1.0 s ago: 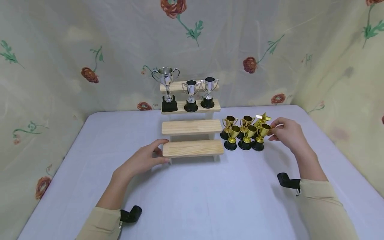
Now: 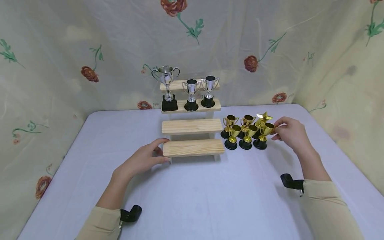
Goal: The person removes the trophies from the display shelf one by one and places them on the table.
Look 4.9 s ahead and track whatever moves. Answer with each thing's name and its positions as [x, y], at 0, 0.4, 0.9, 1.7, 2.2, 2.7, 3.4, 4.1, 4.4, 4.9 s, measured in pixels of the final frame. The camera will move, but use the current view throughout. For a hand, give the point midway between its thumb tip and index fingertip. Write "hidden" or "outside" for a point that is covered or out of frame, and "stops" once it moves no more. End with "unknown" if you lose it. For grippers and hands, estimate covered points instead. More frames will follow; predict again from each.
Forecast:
right hand: [275, 127] [274, 129] [278, 125] [270, 114] [254, 112] [243, 110] [237, 108] [231, 102] [230, 100] [228, 94]

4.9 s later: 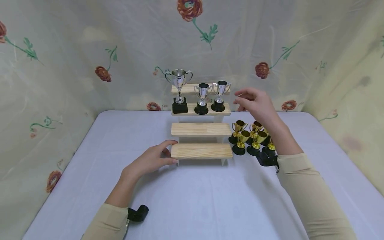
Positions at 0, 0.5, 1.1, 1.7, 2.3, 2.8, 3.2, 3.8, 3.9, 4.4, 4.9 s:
small silver cup trophy: [220, 96] [220, 96] [220, 96] [220, 97] [224, 98] [226, 100] [229, 104] [232, 116] [233, 118] [235, 127] [238, 131]
right hand: [239, 98] [238, 91] [234, 86] [233, 88] [236, 90] [239, 92] [242, 95] [247, 106] [248, 108] [249, 117] [252, 121]

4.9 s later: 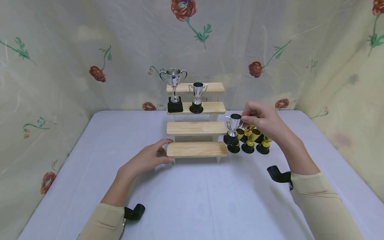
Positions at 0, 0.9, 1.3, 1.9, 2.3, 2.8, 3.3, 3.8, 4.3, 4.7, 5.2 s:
small silver cup trophy: [233, 129] [238, 139] [241, 144] [238, 149] [239, 150] stops
right hand: [246, 119] [251, 130] [253, 135] [252, 140] [252, 141] [253, 144] [253, 144] [248, 142] [247, 140] [243, 132] [237, 121]

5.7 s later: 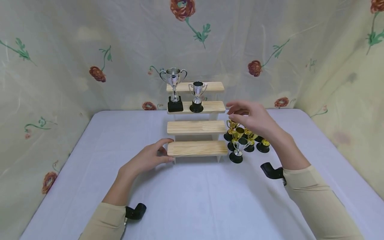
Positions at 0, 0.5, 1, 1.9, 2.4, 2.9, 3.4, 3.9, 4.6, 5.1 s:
right hand: [232, 112] [226, 105] [221, 102] [217, 97] [214, 92] [213, 91] [211, 90] [210, 90] [211, 91] [215, 92]

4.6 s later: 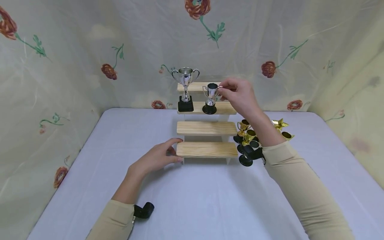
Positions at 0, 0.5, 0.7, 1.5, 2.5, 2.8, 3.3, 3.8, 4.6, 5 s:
small silver cup trophy: [211, 99] [216, 100] [218, 101] [229, 105] [243, 114] [247, 115] [257, 119] [264, 118] [272, 126] [275, 129]
right hand: [223, 92] [228, 93] [230, 94] [241, 98] [254, 105] [260, 106] [268, 108] [274, 109] [284, 115] [288, 119]

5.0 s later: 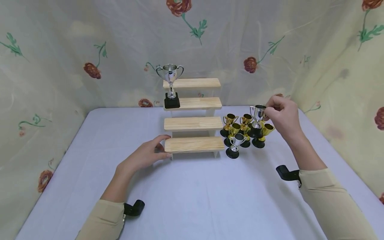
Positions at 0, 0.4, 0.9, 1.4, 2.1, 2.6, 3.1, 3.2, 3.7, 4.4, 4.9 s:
small silver cup trophy: [257, 121] [258, 125] [261, 124] [256, 131] [252, 142] [250, 145] stops
right hand: [268, 112] [269, 115] [273, 116] [267, 121] [262, 133] [260, 137] [261, 138] [261, 138] [263, 137] [263, 137] [261, 139]

